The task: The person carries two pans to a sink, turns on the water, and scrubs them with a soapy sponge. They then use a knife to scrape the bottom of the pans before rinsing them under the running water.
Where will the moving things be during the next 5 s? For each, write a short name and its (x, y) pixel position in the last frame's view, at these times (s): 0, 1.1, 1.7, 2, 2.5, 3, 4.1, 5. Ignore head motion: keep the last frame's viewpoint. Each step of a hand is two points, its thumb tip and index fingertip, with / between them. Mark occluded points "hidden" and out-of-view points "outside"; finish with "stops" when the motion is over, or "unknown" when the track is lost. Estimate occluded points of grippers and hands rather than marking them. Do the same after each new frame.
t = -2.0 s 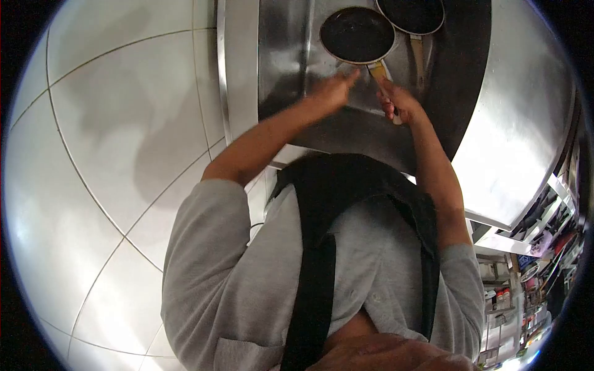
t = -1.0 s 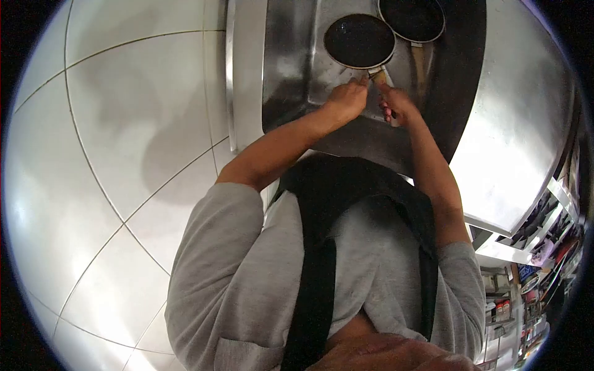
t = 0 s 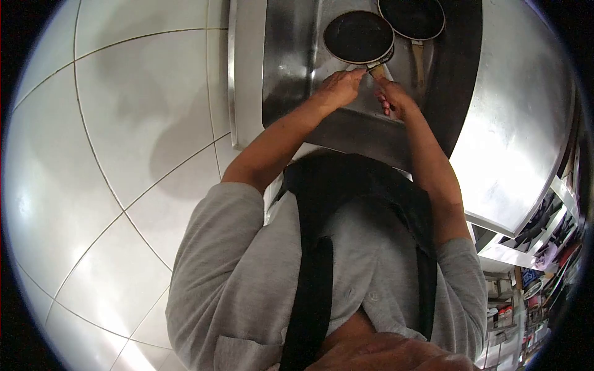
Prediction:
small dark red frying pan with scorched wooden handle: (360, 41) (359, 41) (360, 39) (361, 39) (361, 40) (372, 29) (367, 31) (372, 51)
small knife with black handle: (366, 70) (364, 70) (360, 73) (350, 75) (356, 73) hidden (373, 60) (373, 83)
left hand: (357, 80)/(362, 73) (355, 79)/(361, 69) (352, 83)/(356, 76) (344, 88)/(350, 81) (352, 86)/(355, 81) (306, 83)/(308, 76) (366, 69)/(370, 59) (363, 96)/(368, 85)
right hand: (378, 73)/(380, 93) (377, 73)/(379, 92) (377, 72)/(379, 90) (377, 74)/(381, 91) (379, 75)/(382, 94) (391, 83)/(400, 78) (380, 86)/(389, 82) (395, 117)/(402, 106)

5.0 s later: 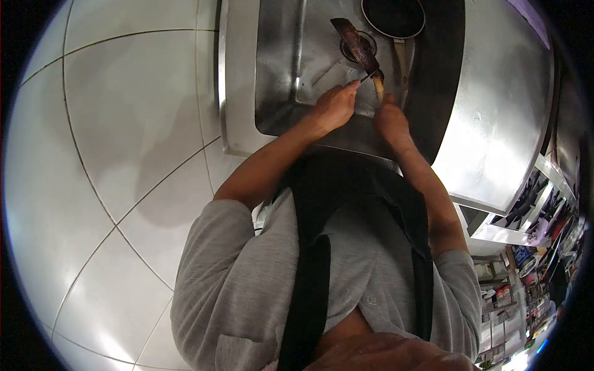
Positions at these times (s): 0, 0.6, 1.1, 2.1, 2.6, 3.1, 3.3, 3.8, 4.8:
small knife with black handle: (362, 80) (359, 79) (360, 76) (363, 75) (359, 72) (347, 73) (361, 80) (368, 76) (365, 74)
left hand: (353, 93)/(356, 82) (351, 97)/(353, 80) (349, 93)/(354, 72) (354, 87)/(350, 81) (360, 79)/(344, 75) (342, 82)/(344, 71) (352, 94)/(356, 81) (357, 92)/(363, 72) (354, 95)/(358, 76)
right hand: (383, 111)/(389, 101) (373, 110)/(380, 102) (364, 105)/(370, 107) (374, 105)/(378, 99) (367, 102)/(375, 98) (371, 106)/(379, 100) (375, 107)/(382, 98) stops

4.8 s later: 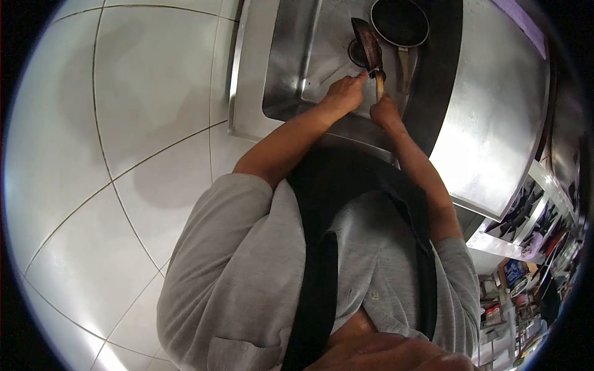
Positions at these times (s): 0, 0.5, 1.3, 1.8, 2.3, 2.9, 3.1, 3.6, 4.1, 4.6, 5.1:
small dark red frying pan with scorched wooden handle: (368, 47) (369, 48) (361, 50) (353, 50) (352, 49) (352, 45) stops
small knife with black handle: (368, 73) (370, 77) (363, 69) (351, 69) (358, 65) (358, 62) (361, 58) (359, 64) stops
left hand: (356, 91)/(362, 75) (357, 94)/(364, 76) (356, 85)/(359, 72) (340, 79)/(345, 69) (347, 78)/(351, 68) (345, 74)/(351, 63) (349, 74)/(355, 59) (349, 80)/(355, 63) (344, 74)/(353, 60) (341, 74)/(351, 61) (346, 76)/(351, 63)
right hand: (376, 107)/(383, 100) (379, 107)/(383, 100) (377, 108)/(384, 101) (369, 82)/(368, 100) (375, 78)/(368, 99) (380, 75)/(370, 90) (381, 76)/(371, 92) stops

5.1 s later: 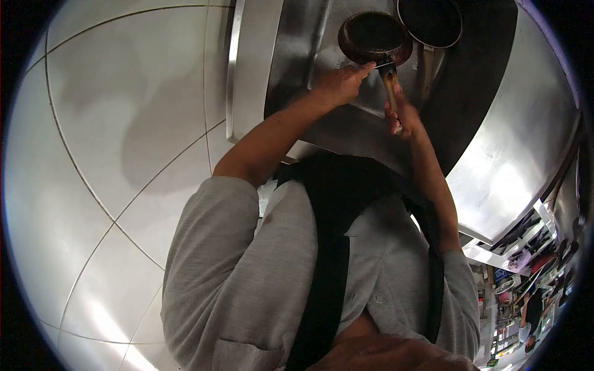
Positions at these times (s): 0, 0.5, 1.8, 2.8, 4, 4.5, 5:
left hand: (362, 79)/(370, 63) (362, 77)/(367, 68) (359, 73)/(355, 69) (367, 74)/(359, 68) (363, 70)/(368, 64) (361, 71)/(358, 68) (356, 68)/(354, 62)

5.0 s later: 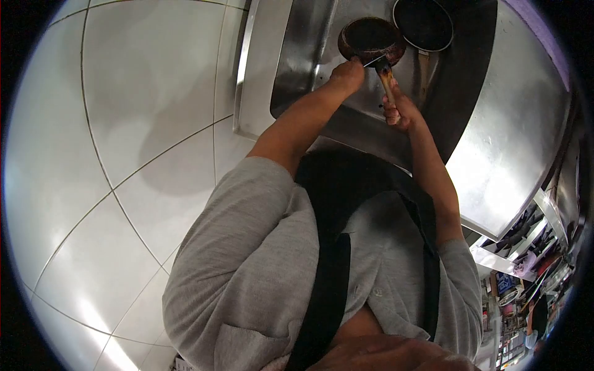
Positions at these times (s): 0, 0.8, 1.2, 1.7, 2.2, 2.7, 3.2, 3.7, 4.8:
small dark red frying pan with scorched wooden handle: (372, 45) (374, 39) (376, 39) (384, 39) (390, 41) (390, 39) (389, 39) (396, 38) (394, 37)
small knife with black handle: (368, 63) (370, 67) (375, 62) (380, 65) (383, 74) (386, 66) (388, 63) (390, 60) (392, 59)
left hand: (356, 69)/(354, 66) (363, 69)/(364, 64) (363, 68)/(370, 63) (369, 67)/(370, 64) (373, 77)/(378, 73) (377, 69)/(380, 65) (375, 67)/(380, 63) (381, 61)/(381, 60) (374, 65)/(388, 53)
right hand: (394, 78)/(385, 99) (387, 80)/(388, 101) (387, 81)/(392, 97) (394, 92)/(405, 96) (397, 98)/(402, 102) (397, 100)/(402, 103) (395, 100)/(403, 104) (397, 97)/(402, 102) (394, 95)/(400, 100)

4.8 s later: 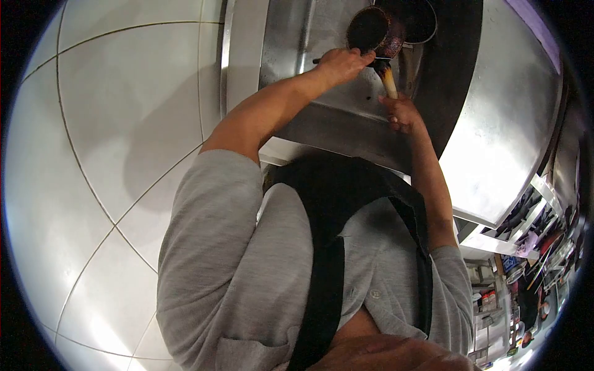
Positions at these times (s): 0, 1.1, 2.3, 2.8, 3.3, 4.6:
small dark red frying pan with scorched wooden handle: (376, 35) (373, 35) (371, 35) (369, 38) (368, 35) (362, 37)
small knife with black handle: (375, 58) (373, 60) (370, 56) (371, 60) (370, 56) (363, 60)
left hand: (358, 66)/(371, 53) (358, 65)/(367, 54) (351, 62)/(363, 52) (352, 66)/(362, 55) (360, 57)/(364, 53) (350, 65)/(352, 62)

